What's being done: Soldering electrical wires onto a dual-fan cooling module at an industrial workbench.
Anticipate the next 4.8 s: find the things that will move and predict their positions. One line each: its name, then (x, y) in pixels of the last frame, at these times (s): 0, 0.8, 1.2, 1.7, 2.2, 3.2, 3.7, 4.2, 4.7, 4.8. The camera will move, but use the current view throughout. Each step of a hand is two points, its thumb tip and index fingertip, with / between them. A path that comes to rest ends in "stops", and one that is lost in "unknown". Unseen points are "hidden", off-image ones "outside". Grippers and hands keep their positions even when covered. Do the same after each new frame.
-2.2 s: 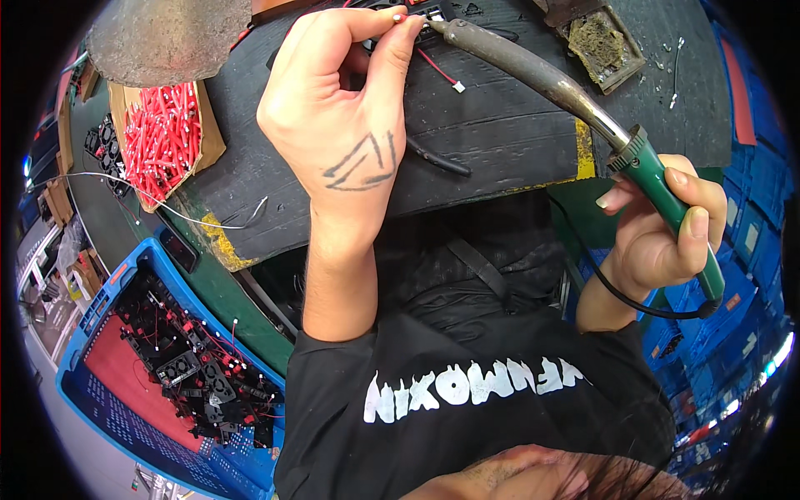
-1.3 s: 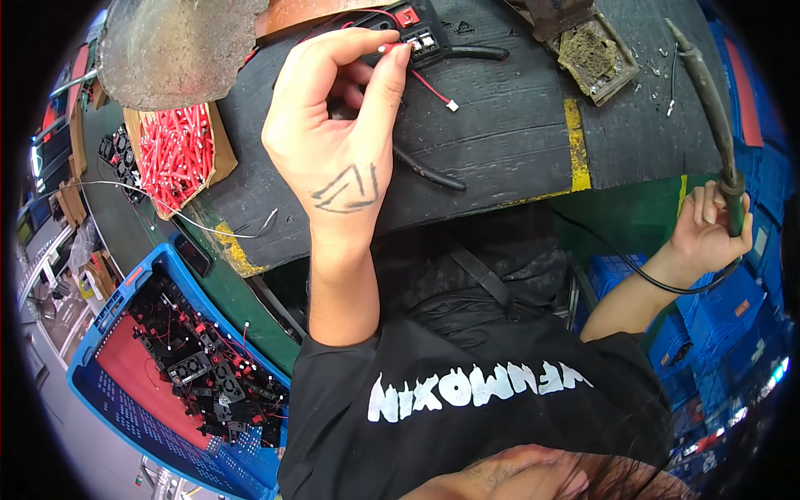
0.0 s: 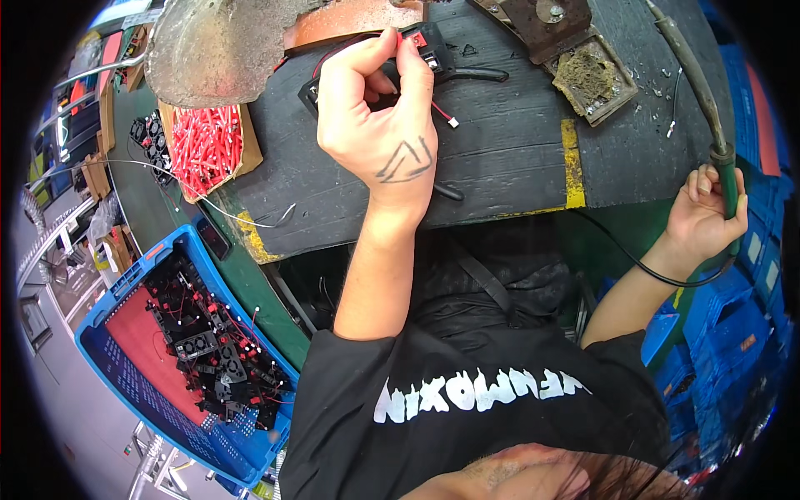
green-handled soldering iron: (711, 115) (707, 113) (707, 118) (710, 126) (713, 141) (626, 78) stops
silver solder wire: (195, 192) (195, 192) (195, 192) (195, 192) (169, 207) (238, 106) (249, 107) (253, 111) stops
short thick red wire: (402, 40) (414, 58) stops
left hand: (414, 49)/(394, 43) (424, 53)/(411, 48) (420, 50)/(408, 46) (302, 230)/(281, 203) (262, 235)/(255, 231) (386, 94)/(377, 55) (396, 91)/(386, 57) stops
right hand: (743, 203)/(734, 167) (741, 203)/(733, 166) (742, 204)/(732, 167) (744, 210)/(735, 175) (767, 221)/(754, 194) (755, 117)/(716, 91) (752, 110)/(710, 84) (751, 105)/(710, 81) (747, 106)/(707, 85) (746, 107)/(709, 87)

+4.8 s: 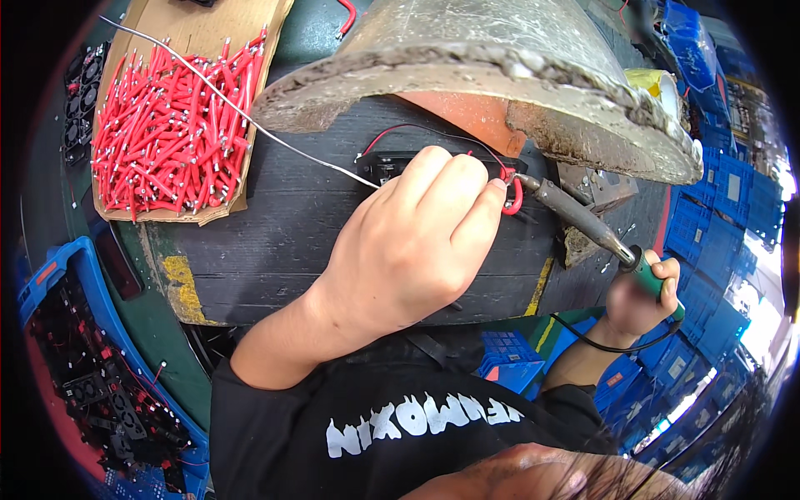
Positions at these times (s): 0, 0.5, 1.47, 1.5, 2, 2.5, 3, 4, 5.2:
silver solder wire: (285, 145) (291, 141) (293, 138) (292, 138) (291, 141) (281, 145) (254, 148) (209, 182) (209, 182)
left hand: (474, 215)/(495, 183) (477, 214)/(500, 183) (476, 212)/(499, 182) (476, 213)/(498, 182) (476, 212)/(499, 181) (473, 202)/(496, 175) (424, 159)/(433, 126) (495, 226)/(520, 202) (490, 221)/(505, 205)
right hand: (675, 287)/(658, 271) (676, 292)/(659, 273) (676, 287)/(658, 271) (675, 287)/(657, 271) (671, 286)/(655, 269) (670, 289)/(653, 275) (665, 287)/(649, 270) stops

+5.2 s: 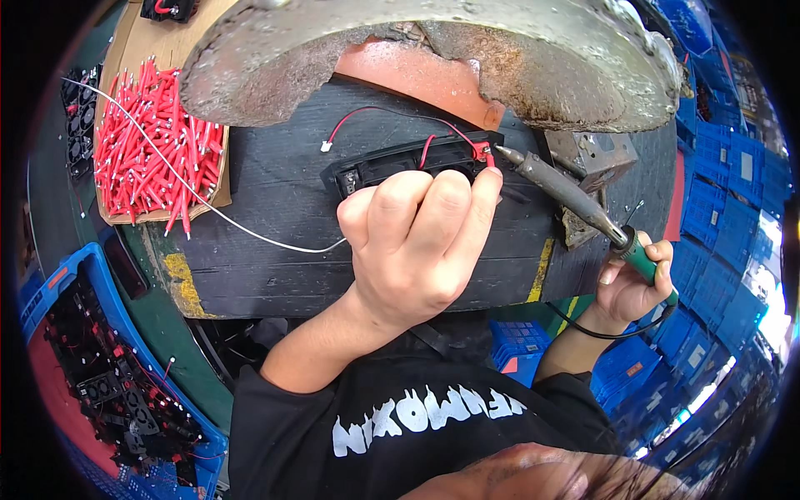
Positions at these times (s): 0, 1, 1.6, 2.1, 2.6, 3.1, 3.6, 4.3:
green-handled soldering iron: (592, 214) (582, 212) (582, 212) (581, 210) (582, 209) (581, 209) (587, 212) (620, 246)
black dual-fan module: (414, 175) (410, 173) (409, 174) (409, 174) (409, 174) (410, 173) (410, 170) (427, 162)
right hand: (667, 266)/(648, 250) (662, 260)/(641, 244) (662, 263)/(643, 247) (661, 256)/(641, 239) (661, 258)/(642, 245) (660, 259)/(641, 245) (661, 261)/(643, 246) (644, 298)/(639, 281)

